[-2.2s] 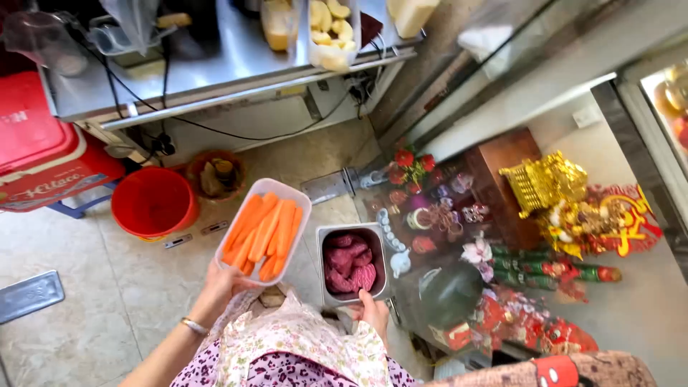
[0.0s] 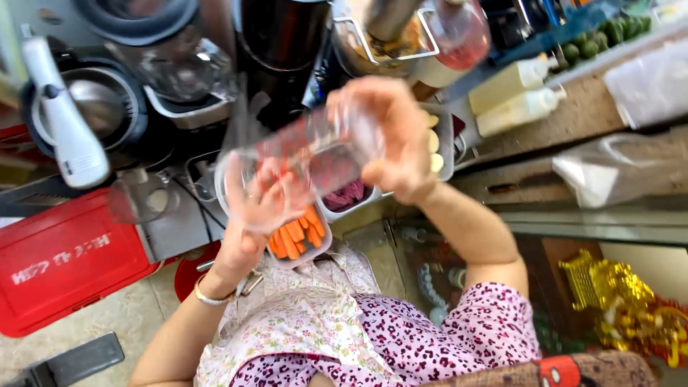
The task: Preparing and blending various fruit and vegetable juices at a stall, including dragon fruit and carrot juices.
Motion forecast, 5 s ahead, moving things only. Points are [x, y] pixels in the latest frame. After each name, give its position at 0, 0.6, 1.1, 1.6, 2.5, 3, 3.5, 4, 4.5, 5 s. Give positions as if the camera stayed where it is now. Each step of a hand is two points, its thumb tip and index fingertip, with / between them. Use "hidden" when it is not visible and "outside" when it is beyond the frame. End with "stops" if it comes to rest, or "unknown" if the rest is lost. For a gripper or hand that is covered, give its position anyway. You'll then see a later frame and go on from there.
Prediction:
clear plastic cup with red print: [306, 167] outside hidden hidden outside outside outside [368, 109] [362, 148] [379, 143]
clear juice jug: [375, 136] [375, 136] [375, 136] [392, 135] [400, 144] [388, 128] [396, 118] [386, 124] [387, 121] [395, 135]
plastic tub of apple slices: [435, 145] [437, 142] [471, 115] stops
left hand: [261, 242]/[233, 155] [468, 51]/outside unknown
right hand: [369, 162]/[360, 83] [432, 177]/[421, 177] [408, 172]/[407, 166] [400, 150]/[396, 163] [408, 156]/[404, 170] [397, 147]/[392, 159] [404, 127]/[417, 119] [382, 101]/[393, 97] [395, 104]/[399, 99] [411, 152]/[403, 160]

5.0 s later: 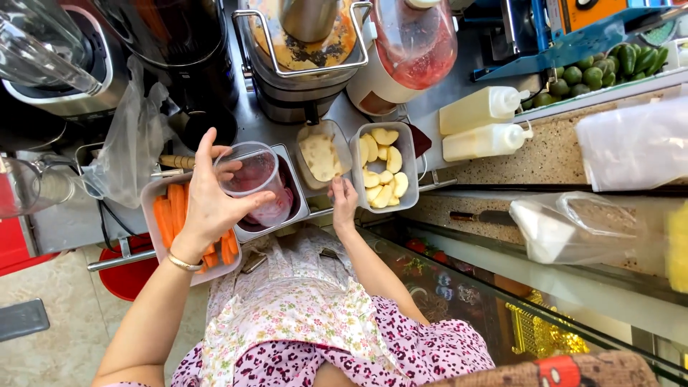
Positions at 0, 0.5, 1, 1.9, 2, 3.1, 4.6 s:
clear plastic cup with red print: [256, 181] [290, 164] [342, 164] [341, 159] [334, 156] [264, 151] [232, 170]
clear juice jug: [323, 155] [363, 182] [398, 168] [371, 154] [365, 151] [351, 178] hidden
left hand: [268, 193]/[209, 128] [319, 196]/[326, 126] [372, 193]/[367, 115] [355, 190]/[321, 105] [349, 189]/[312, 102] [286, 189]/[214, 79] [263, 238]/[124, 41]
right hand: [337, 178]/[330, 185] [390, 190]/[407, 185] [420, 171]/[459, 178] [371, 157]/[420, 150] [367, 160]/[416, 150] [385, 177]/[378, 190] [264, 232]/[293, 183]

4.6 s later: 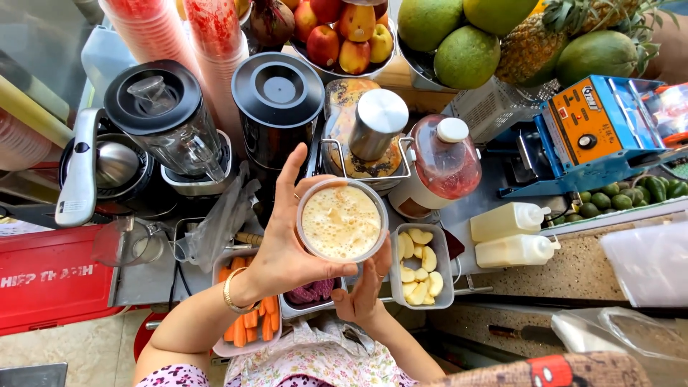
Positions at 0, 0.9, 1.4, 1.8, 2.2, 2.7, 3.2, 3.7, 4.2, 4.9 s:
clear plastic cup with red print: [342, 221] [348, 220] [471, 164] [573, 37] [579, 47] [569, 103] [553, 122] [529, 136] [516, 149] [508, 142]
metal sliding tray of cup sealer: [527, 158] [527, 158] [527, 158] [542, 150] [545, 143] [524, 140] [517, 135] [507, 142] stops
left hand: [355, 272]/[300, 146] [361, 267]/[317, 154] [508, 191]/[470, 92] [618, 58]/outside [615, 59]/outside [591, 111]/[591, 50] [574, 132]/[571, 81] [553, 144]/[550, 98] [534, 163]/[534, 117] [447, 212]/[445, 196]
right hand: [332, 289]/[363, 249] [355, 283]/[378, 253] [521, 176]/[503, 180] [523, 173]/[520, 192] [526, 163]/[527, 166] [481, 175]/[469, 173] [478, 174]/[463, 178] [470, 180]/[457, 184] [474, 179]/[463, 183] [475, 170]/[461, 173]

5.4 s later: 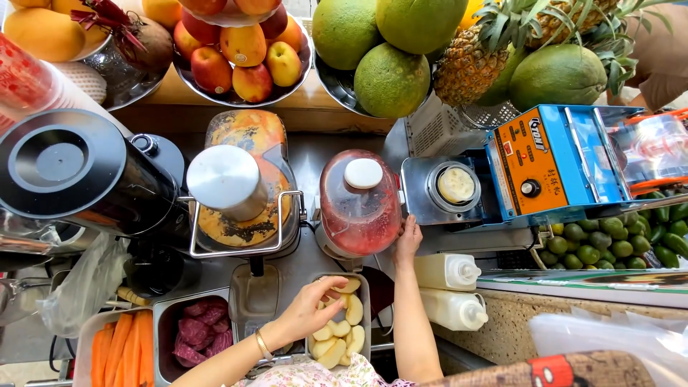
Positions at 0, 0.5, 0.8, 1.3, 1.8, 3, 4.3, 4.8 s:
metal sliding tray of cup sealer: [443, 190] [467, 196] [481, 199] [489, 204] stops
roll of sealing film: [656, 151] [656, 151] [656, 151] [687, 164] [680, 160] outside outside outside
left hand: [343, 304]/[347, 282] [340, 300]/[347, 279] [369, 292]/[375, 270] [404, 255]/[398, 221] [403, 254]/[397, 221] [412, 253]/[406, 220] [417, 251]/[412, 218] [405, 263]/[395, 232]
right hand: [414, 216]/[401, 218] [441, 213]/[438, 209] [479, 207]/[479, 204] [662, 188]/[677, 189] outside outside outside [665, 238]/[647, 220]

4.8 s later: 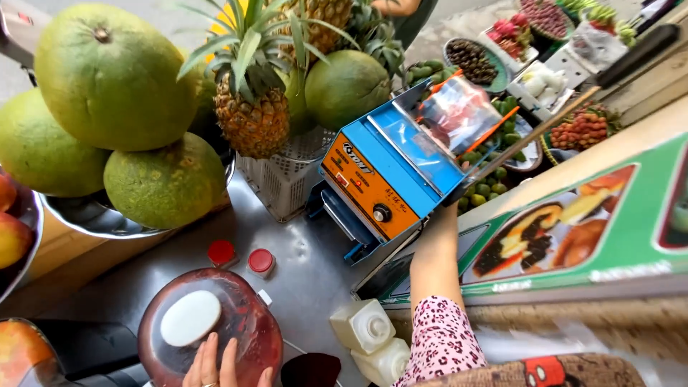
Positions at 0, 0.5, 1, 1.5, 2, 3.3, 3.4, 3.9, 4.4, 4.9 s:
clear plastic cup with red print: hidden hidden hidden hidden hidden hidden hidden [306, 245] [291, 245] outside
metal sliding tray of cup sealer: [342, 218] [342, 218] [342, 218] [342, 218] [342, 218] [342, 218] [320, 221] [298, 242] [268, 251] [272, 246]
cup sealer lever with black grip: [543, 127] [543, 127] [543, 127] [543, 127] [457, 224] [492, 161] stops
left hand: [261, 363]/[227, 342] [254, 372]/[220, 354] [254, 370]/[221, 350] [246, 384]/[206, 357] outside outside/[29, 374] outside/[20, 356] [244, 286]/[235, 225] [295, 266]/[285, 214] unknown
right hand: [467, 170]/[451, 159] [456, 171]/[445, 162] [448, 161]/[436, 144] [532, 130]/[508, 143] [558, 147]/[528, 156] [293, 221]/[304, 209] [300, 231]/[307, 227] [275, 289]/[276, 283] [254, 309]/[245, 309] [262, 293]/[257, 292]

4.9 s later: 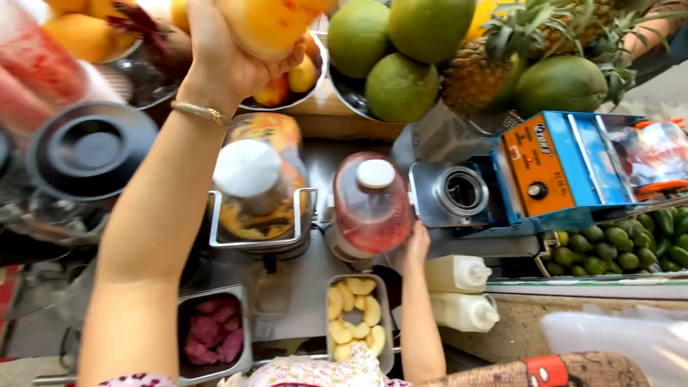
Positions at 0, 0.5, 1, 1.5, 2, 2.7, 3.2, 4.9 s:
clear plastic cup with red print: [271, 22] [185, 41] [273, 111] [282, 108] [286, 137] stops
clear plastic bag: hidden [627, 352] [643, 355] [638, 353] [437, 329] [288, 293] [253, 311] [276, 312]
clear plastic bag: hidden hidden hidden hidden [478, 353] [313, 217] [392, 268] hidden
left hand: outside [130, 15]/[193, 7] [290, 119]/[282, 58] [298, 135]/[291, 54] [314, 216]/[331, 160] [294, 282]/[299, 277] [246, 293]/[248, 301] [253, 318]/[263, 304]
right hand: [419, 223]/[412, 221] [560, 324]/[581, 331] [580, 331]/[583, 335] [574, 343]/[577, 352] [388, 360]/[389, 364] [303, 302]/[311, 286] [391, 255]/[395, 243] [308, 321]/[296, 286]

